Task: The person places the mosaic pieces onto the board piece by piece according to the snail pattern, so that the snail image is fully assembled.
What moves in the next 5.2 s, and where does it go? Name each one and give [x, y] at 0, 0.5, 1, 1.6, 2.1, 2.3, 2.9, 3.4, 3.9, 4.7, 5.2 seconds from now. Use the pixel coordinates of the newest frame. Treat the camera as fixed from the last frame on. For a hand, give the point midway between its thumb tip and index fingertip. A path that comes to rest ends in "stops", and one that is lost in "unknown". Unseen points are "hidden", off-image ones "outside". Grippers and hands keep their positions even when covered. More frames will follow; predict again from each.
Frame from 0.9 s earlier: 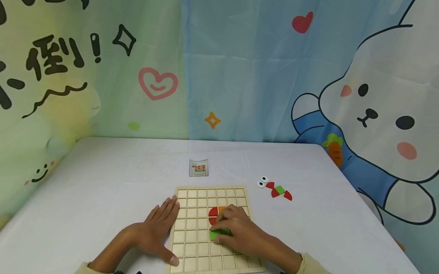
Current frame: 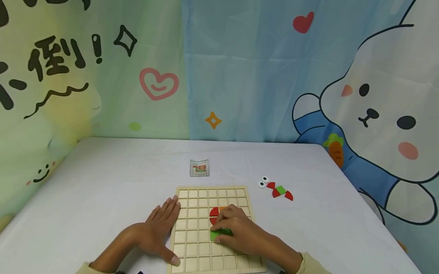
red quarter-circle tile: [276, 193] [276, 193] [276, 193] [276, 193] [276, 193] [276, 193] [274, 193] [273, 193] [269, 193] [267, 195] [263, 197]
right hand: [218, 233] [218, 231] [226, 219] [253, 197] [273, 188] [278, 188] [277, 192] [276, 191] [274, 192] [272, 193] [269, 194]

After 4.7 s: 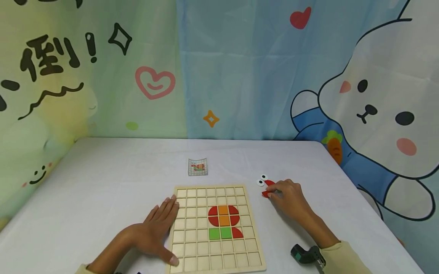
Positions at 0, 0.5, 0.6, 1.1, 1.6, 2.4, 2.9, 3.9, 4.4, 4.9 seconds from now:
red quarter-circle tile: [265, 194] [261, 196] [261, 194] [248, 199] [241, 199] [222, 210] [208, 221] [199, 231] [201, 233] [203, 234]
right hand: [271, 191] [267, 193] [267, 192] [254, 196] [244, 194] [226, 206] [213, 215] [205, 228] [205, 231] [216, 218]

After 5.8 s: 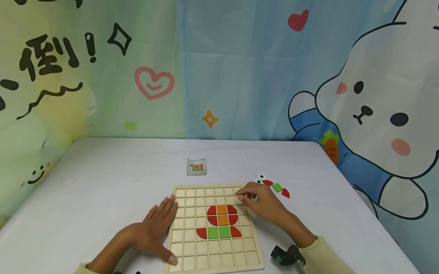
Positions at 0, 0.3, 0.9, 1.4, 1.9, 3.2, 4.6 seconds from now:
green square tile: [277, 187] [277, 187] [277, 187] [277, 187] [277, 186] [270, 183] [232, 195]
right hand: [241, 194] [251, 187] [270, 180] [278, 181] [280, 184] [275, 181] [236, 193]

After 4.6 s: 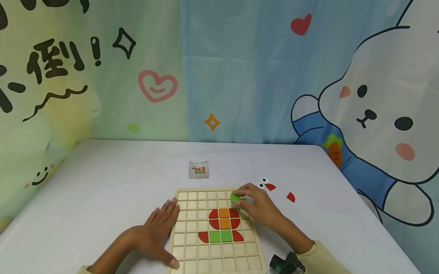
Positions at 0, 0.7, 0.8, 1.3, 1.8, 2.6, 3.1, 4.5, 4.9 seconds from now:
green square tile: [235, 198] [219, 204] [216, 208] [203, 224] stops
right hand: [238, 196] [222, 203] [220, 206] [206, 221] [207, 223] [212, 217] [232, 209] [280, 184] [288, 186]

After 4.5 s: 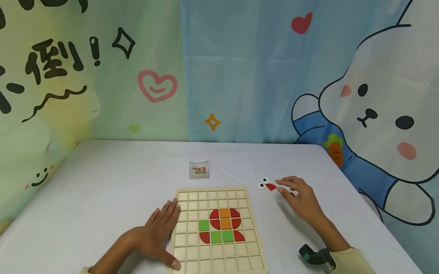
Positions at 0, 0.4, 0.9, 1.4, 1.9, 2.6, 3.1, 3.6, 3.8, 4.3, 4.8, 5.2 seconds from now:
red quarter-circle tile: [292, 197] [292, 197] [292, 195] [292, 194] [292, 193] [289, 191] [281, 190] [262, 190] [250, 193] [230, 195] [215, 201] [206, 205]
right hand: [281, 184] [289, 186] [294, 191] [295, 193] [295, 191] [293, 189] [285, 188] [266, 187] [254, 190] [235, 192] [219, 197] [210, 202]

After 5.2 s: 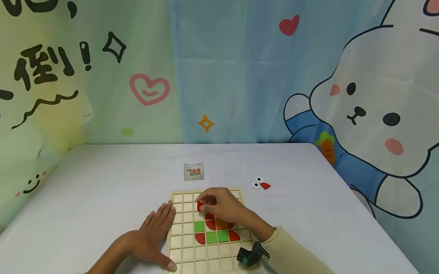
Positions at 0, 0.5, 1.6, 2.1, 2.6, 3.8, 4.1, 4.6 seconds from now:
red quarter-circle tile: [200, 206] [197, 215] stops
right hand: [205, 202] [201, 212] [202, 213] [204, 210] [212, 200] [261, 181] [265, 179] [268, 182]

